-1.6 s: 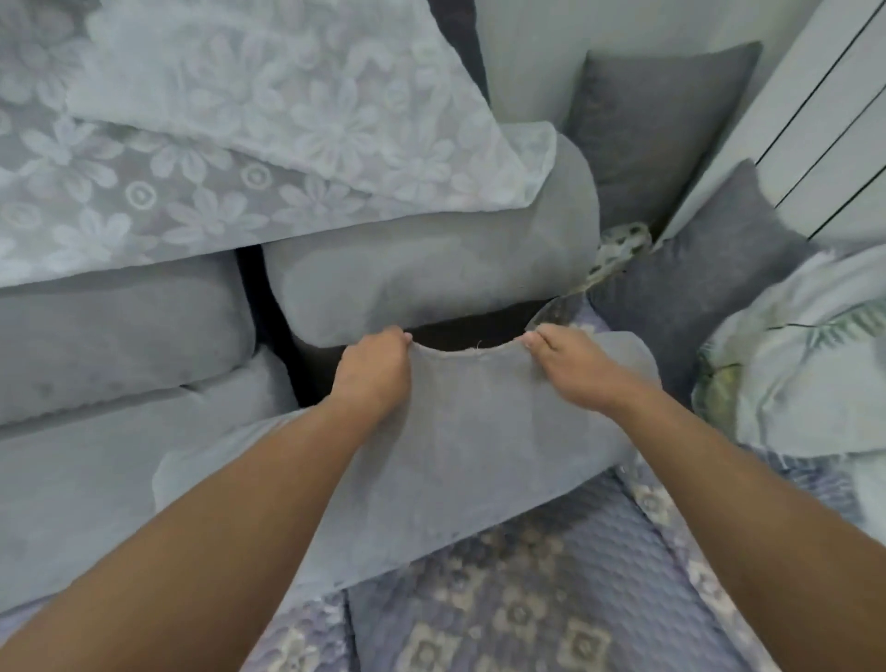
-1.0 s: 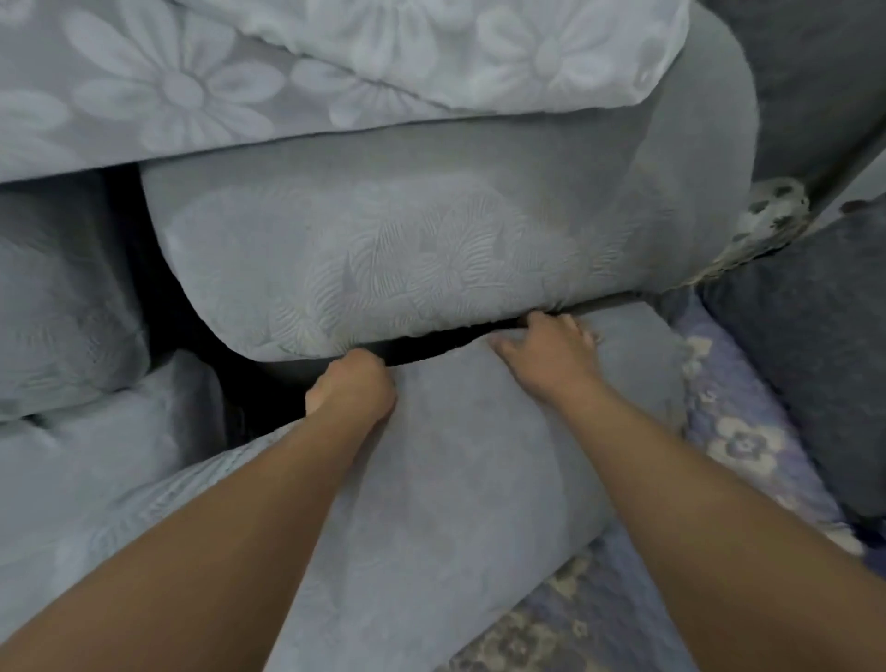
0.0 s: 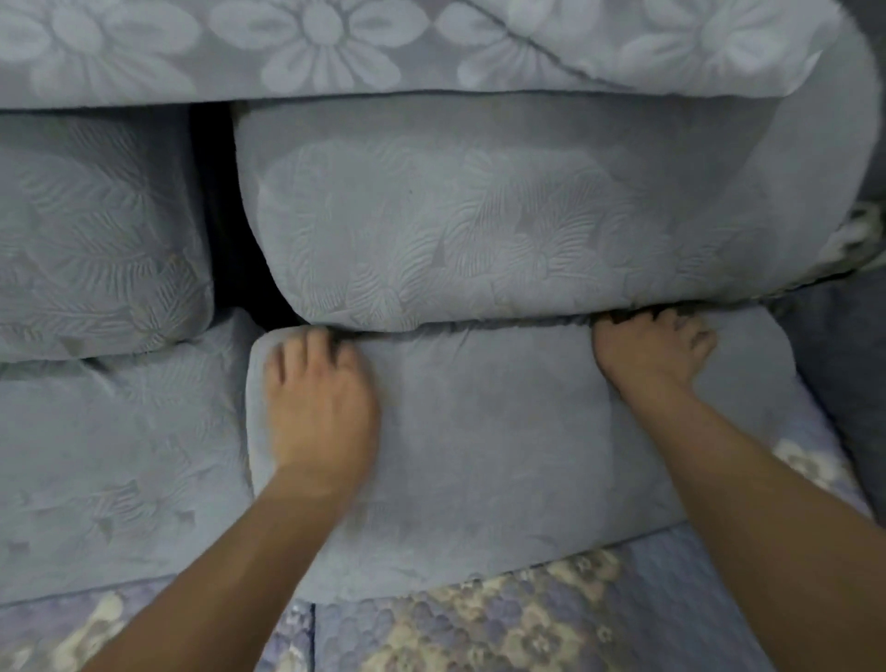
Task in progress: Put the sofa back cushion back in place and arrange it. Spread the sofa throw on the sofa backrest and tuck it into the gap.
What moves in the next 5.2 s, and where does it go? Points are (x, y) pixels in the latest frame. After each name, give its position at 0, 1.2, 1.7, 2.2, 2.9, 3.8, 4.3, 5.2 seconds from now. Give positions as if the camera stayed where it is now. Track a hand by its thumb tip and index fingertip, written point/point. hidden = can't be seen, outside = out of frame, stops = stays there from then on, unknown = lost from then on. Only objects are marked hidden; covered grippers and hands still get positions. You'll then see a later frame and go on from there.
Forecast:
long gray sofa back cushion: (505, 443) (509, 383) (497, 396) (701, 391) stops
white floral lace sofa throw: (346, 42) (346, 42) (346, 42) (346, 42) hidden outside (270, 278) (642, 250)
left hand: (363, 373)/(345, 356) (395, 485)/(382, 476) (396, 407)/(320, 384) (172, 466)/(187, 394) unknown
right hand: (619, 318)/(661, 317) (582, 465)/(581, 447) (591, 384)/(638, 377) (465, 444)/(489, 401) outside (634, 577)/(613, 555) (708, 252)/(642, 272) (859, 239)/(829, 261)

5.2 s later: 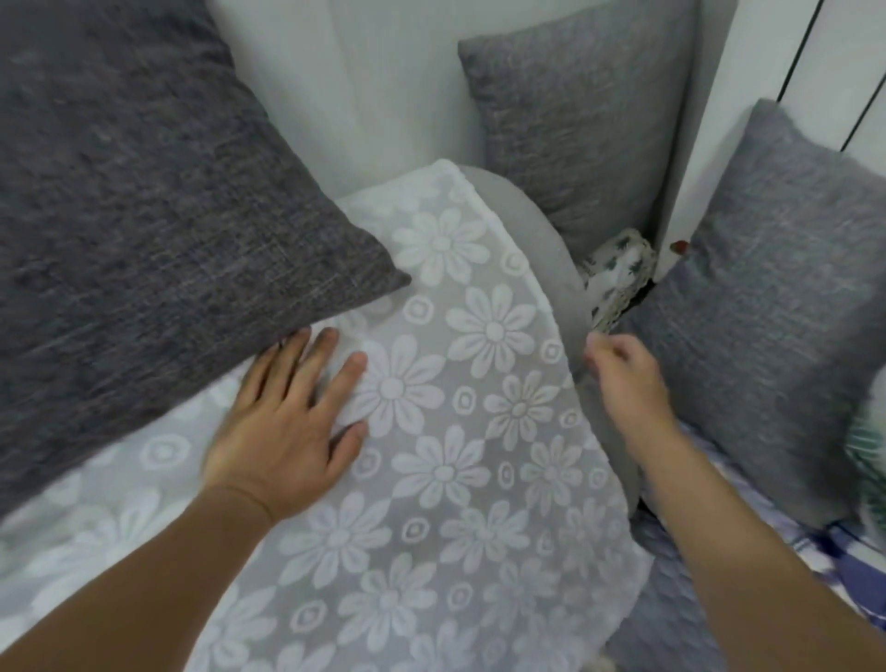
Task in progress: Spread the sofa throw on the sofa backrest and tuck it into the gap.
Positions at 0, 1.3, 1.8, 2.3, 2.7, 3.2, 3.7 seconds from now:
white floral lace sofa throw: (401, 485) (465, 412) (445, 435) (456, 430) (421, 373) (429, 476) (437, 494)
left hand: (355, 420)/(345, 351) (486, 314)/(500, 267) (562, 314)/(575, 294) (569, 333)/(606, 328) (618, 489)/(622, 464) outside/(554, 638) outside/(558, 656)
right hand: (587, 335)/(585, 350) (496, 181)/(520, 183) (618, 426)/(628, 452) (644, 459)/(647, 462) (631, 459)/(633, 451) (643, 565)/(653, 535) (681, 584)/(682, 589)

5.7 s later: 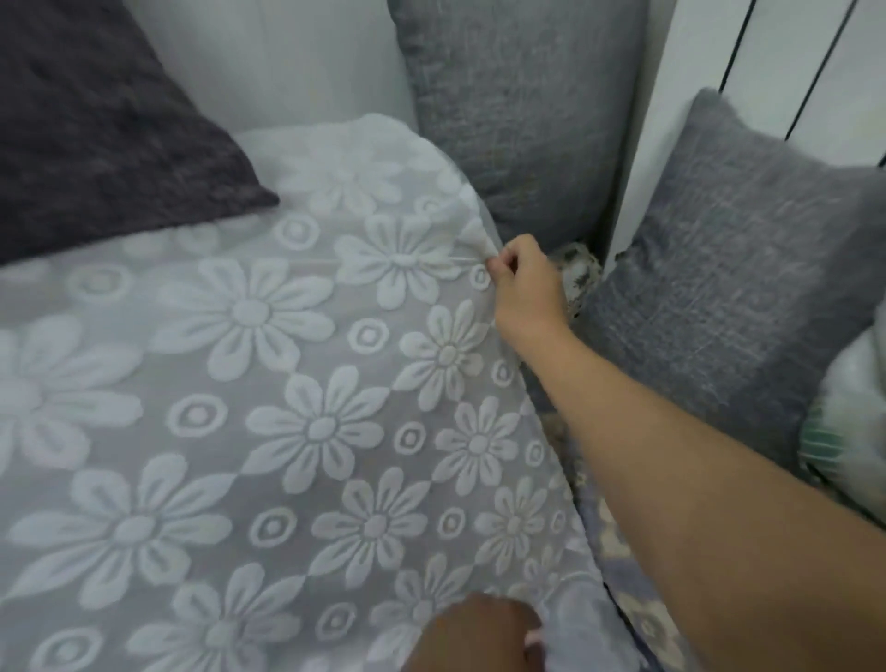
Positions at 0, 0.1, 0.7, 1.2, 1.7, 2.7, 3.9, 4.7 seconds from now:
white floral lace sofa throw: (277, 402) (259, 380) (399, 421) (317, 463) (312, 539) (320, 564) outside outside
right hand: (494, 256)/(503, 272) (500, 259)/(506, 277) (561, 452)/(571, 474) outside/(513, 656) (513, 639)/(525, 602) (504, 636)/(518, 588) outside outside

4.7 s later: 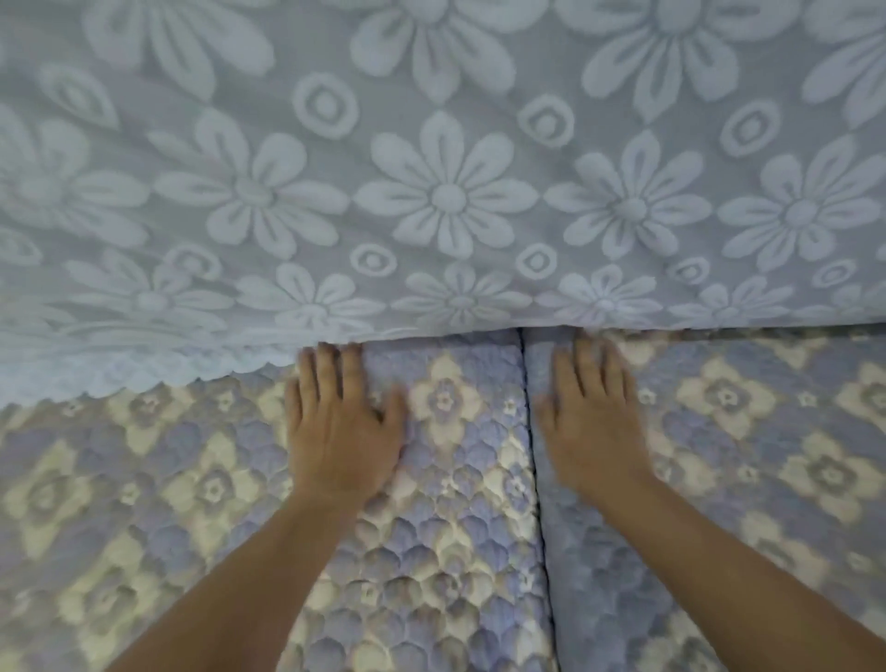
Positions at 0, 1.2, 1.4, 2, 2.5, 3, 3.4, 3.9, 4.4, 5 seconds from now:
white floral lace sofa throw: (429, 173) outside outside outside outside outside hidden hidden outside outside
left hand: (393, 383)/(342, 341) outside outside outside outside outside outside outside outside outside
right hand: (547, 389)/(567, 350) (58, 414)/(76, 360) outside/(24, 346) outside outside outside unknown

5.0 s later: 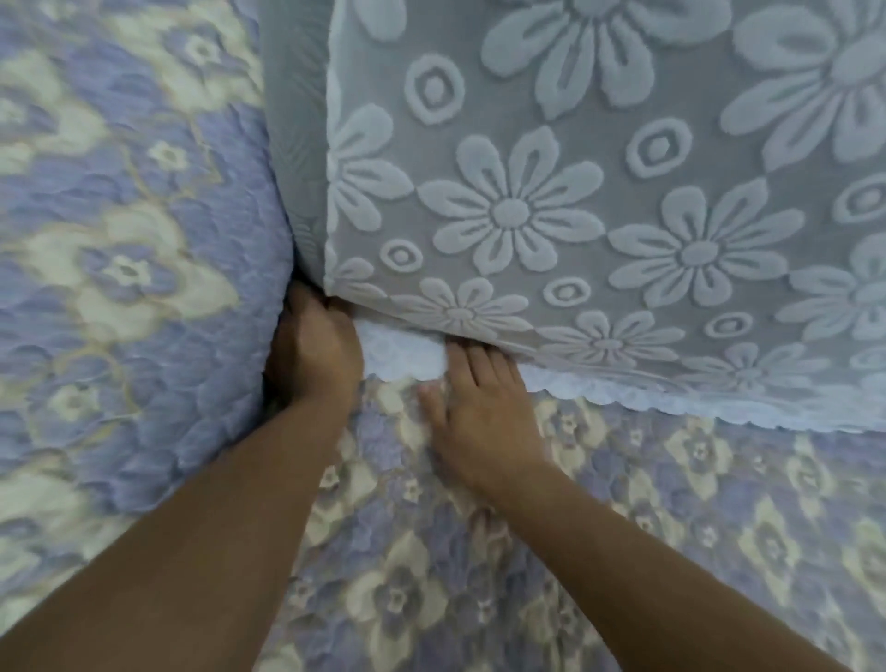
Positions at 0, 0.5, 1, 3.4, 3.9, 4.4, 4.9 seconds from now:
white floral lace sofa throw: (623, 208) (619, 217) (628, 215) (854, 317) outside outside outside
left hand: (335, 308)/(316, 317) (416, 357)/(381, 315) (476, 370)/(429, 343) (800, 419)/(749, 416) (824, 424)/(777, 407) outside/(872, 385) outside
right hand: (432, 382)/(460, 350) (514, 412)/(538, 368) (541, 390)/(565, 354) (849, 421)/(848, 402) outside outside outside

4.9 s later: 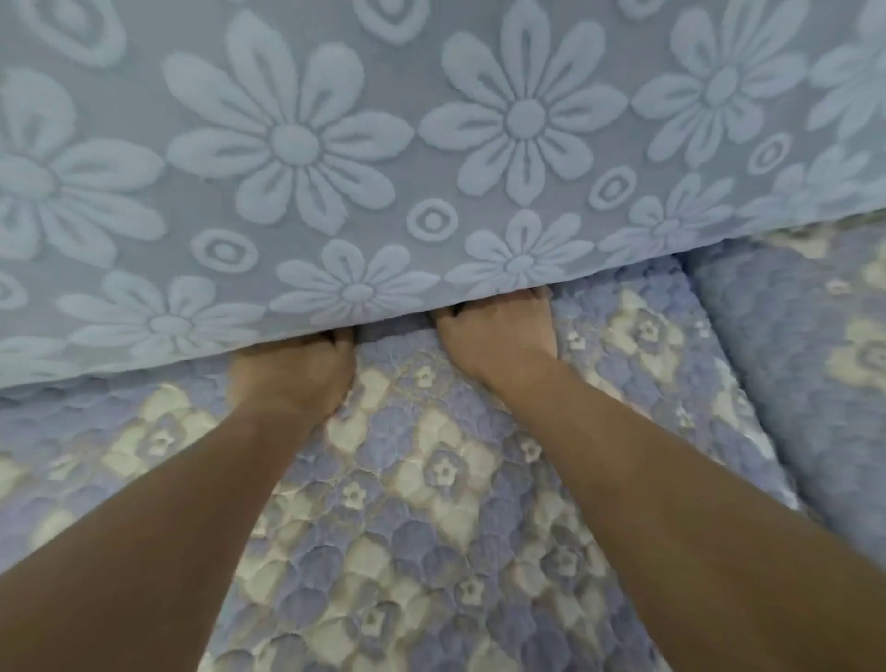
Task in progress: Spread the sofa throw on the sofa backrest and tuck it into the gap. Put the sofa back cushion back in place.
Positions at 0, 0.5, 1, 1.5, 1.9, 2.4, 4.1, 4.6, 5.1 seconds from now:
white floral lace sofa throw: (388, 159) (453, 160) (562, 144) (577, 125) (537, 165) (639, 127) hidden hidden hidden
left hand: (333, 351)/(318, 367) (455, 345)/(430, 310) (604, 292)/(556, 287) (555, 320)/(546, 325) (633, 306)/(621, 264) (650, 322)/(666, 263) unknown
right hand: (448, 293)/(459, 244) (456, 277)/(451, 244) (718, 241)/(722, 206) (721, 320)/(717, 262) (641, 240)/(640, 207) (835, 301)/(867, 267) unknown

